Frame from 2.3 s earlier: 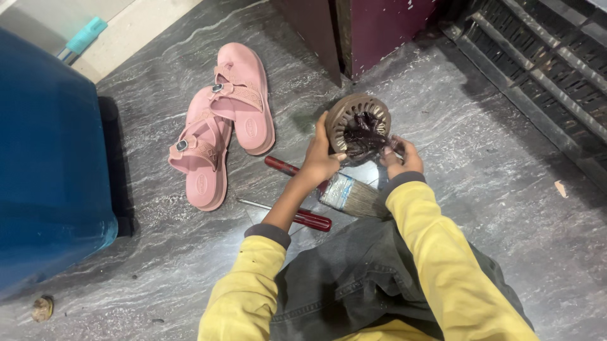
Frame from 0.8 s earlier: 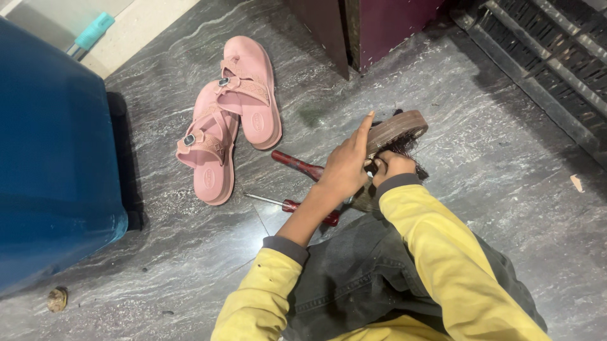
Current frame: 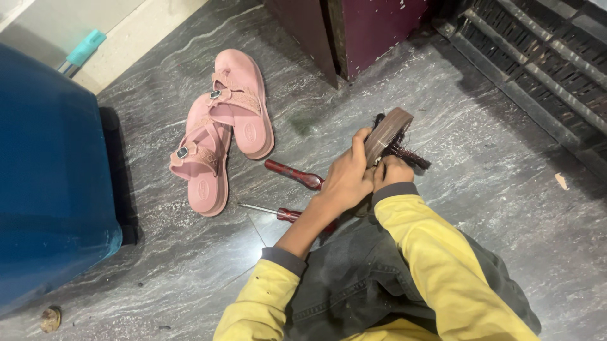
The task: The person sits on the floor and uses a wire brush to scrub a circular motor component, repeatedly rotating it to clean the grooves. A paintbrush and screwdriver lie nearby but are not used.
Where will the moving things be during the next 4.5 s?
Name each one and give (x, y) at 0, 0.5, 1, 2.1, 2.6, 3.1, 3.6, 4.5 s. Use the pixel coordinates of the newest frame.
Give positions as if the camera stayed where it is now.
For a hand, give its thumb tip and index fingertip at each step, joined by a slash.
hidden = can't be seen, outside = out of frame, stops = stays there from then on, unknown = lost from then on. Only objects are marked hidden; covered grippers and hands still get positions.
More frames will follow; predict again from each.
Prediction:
left hand: (368, 169)/(365, 127) (401, 168)/(378, 125) (372, 154)/(355, 117) (384, 154)/(355, 118) (394, 155)/(350, 141) (398, 157)/(361, 144) (392, 161)/(345, 130) (394, 154)/(357, 114)
right hand: (381, 163)/(382, 162) (415, 143)/(417, 143) (401, 140)/(405, 132) (398, 154)/(408, 134) (408, 159)/(416, 134) (413, 164)/(421, 140) (410, 159)/(419, 136) (406, 157)/(419, 140)

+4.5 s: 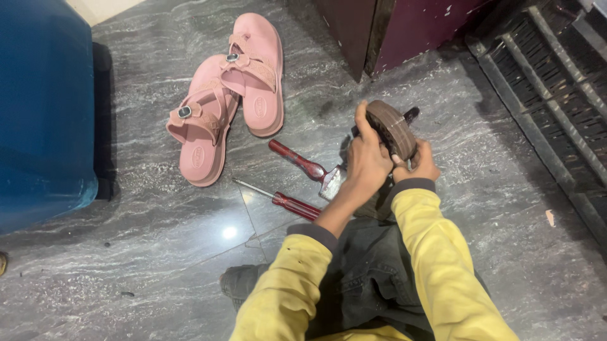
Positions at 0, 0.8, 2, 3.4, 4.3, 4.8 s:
round metal motor stator with dark wire windings: (390, 133) (394, 132) (395, 137) (394, 140) (394, 139) (381, 142)
left hand: (384, 151)/(356, 103) (386, 145)/(355, 97) (388, 152)/(365, 102) (389, 153)/(368, 108) (389, 156)/(372, 105) (374, 175)/(365, 125)

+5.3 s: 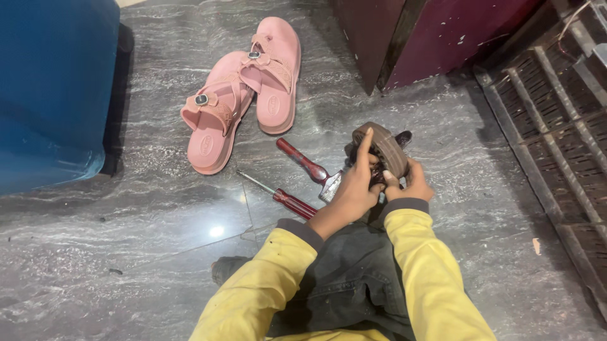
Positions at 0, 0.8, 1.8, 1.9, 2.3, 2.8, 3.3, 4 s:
left hand: (381, 185)/(364, 130) (357, 164)/(330, 131) (365, 169)/(338, 127) (367, 171)/(340, 127) (366, 175)/(342, 136) (367, 170)/(347, 130) (364, 166)/(347, 127) (386, 169)/(345, 121)
right hand: (386, 173)/(403, 159) (386, 168)/(405, 153) (415, 168)/(411, 165) (418, 170)/(414, 166) (407, 163)/(410, 159) (390, 177)/(399, 170) (391, 178)/(388, 174) (386, 178)/(384, 174)

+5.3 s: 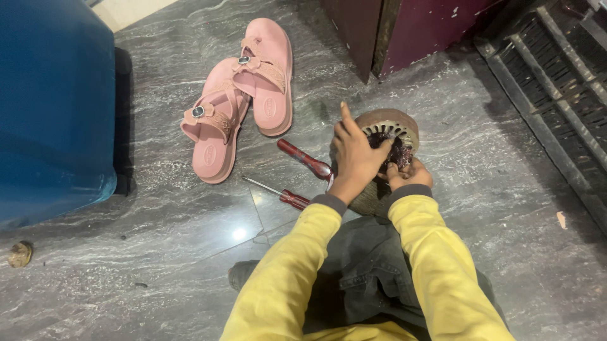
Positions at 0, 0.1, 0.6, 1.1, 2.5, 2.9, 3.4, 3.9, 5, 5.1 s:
round metal motor stator with dark wire windings: (386, 141) (385, 140) (384, 138) (383, 141) (377, 139) (364, 145) (365, 151) stops
left hand: (387, 144)/(339, 105) (386, 144)/(340, 103) (379, 148)/(347, 96) (379, 149)/(344, 107) (361, 163)/(383, 151) (362, 164)/(368, 163) (346, 177)/(365, 166) (338, 171)/(375, 157) (356, 176)/(365, 167) (359, 177)/(368, 164)
right hand: (391, 165)/(399, 157) (391, 164)/(401, 155) (389, 163)/(393, 155) (388, 166)/(393, 157) (387, 162)/(405, 148) (375, 164)/(395, 145) (377, 167)/(386, 158) (380, 163)/(388, 159) (380, 166)/(391, 157) (382, 165)/(393, 158)

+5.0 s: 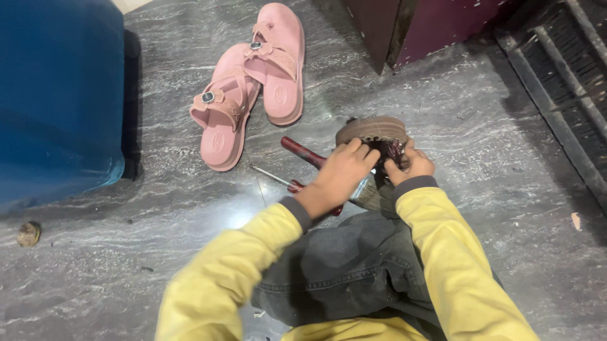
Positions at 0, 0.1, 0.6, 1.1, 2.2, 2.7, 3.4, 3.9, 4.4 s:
left hand: (362, 169)/(372, 160) (365, 171)/(375, 157) (378, 167)/(391, 144) (375, 157)/(384, 141) (371, 153)/(378, 142) (374, 152)/(376, 143) (373, 163)/(382, 140) (362, 148)/(370, 142) (363, 147)/(367, 139)
right hand: (386, 160)/(398, 151) (389, 159)/(400, 153) (399, 160)/(404, 157) (393, 159)/(394, 156) (383, 159)/(388, 149) (383, 162)/(384, 158) (394, 160)/(392, 155) (386, 161)/(382, 154) (382, 161)/(391, 170)

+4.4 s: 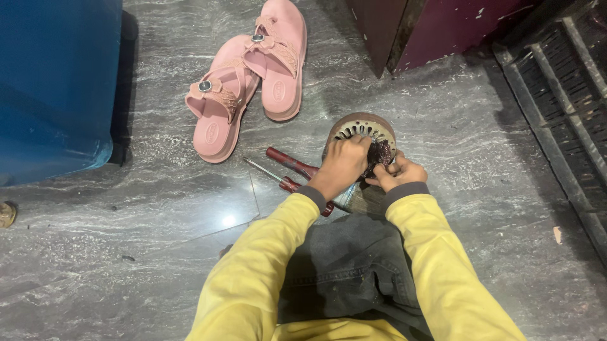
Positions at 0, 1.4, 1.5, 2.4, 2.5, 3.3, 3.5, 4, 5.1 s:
round metal motor stator with dark wire windings: (361, 146) (367, 148) (367, 149) (365, 153) (365, 152) (367, 152) (368, 153) (370, 151) (377, 151)
left hand: (361, 151)/(365, 144) (362, 164)/(372, 153) (363, 163)/(372, 151) (366, 166)/(368, 160) (366, 164)/(368, 161) (366, 151)/(363, 145) (368, 154)/(362, 137) (367, 149)/(361, 131) (372, 164)/(387, 135)
right hand: (378, 167)/(386, 176) (378, 166)/(396, 139) (380, 168)/(400, 143) (377, 172)/(397, 149) (380, 171)/(397, 148) (381, 170)/(399, 147) (382, 172)/(400, 148) (383, 168)/(402, 146) (394, 172)/(410, 146)

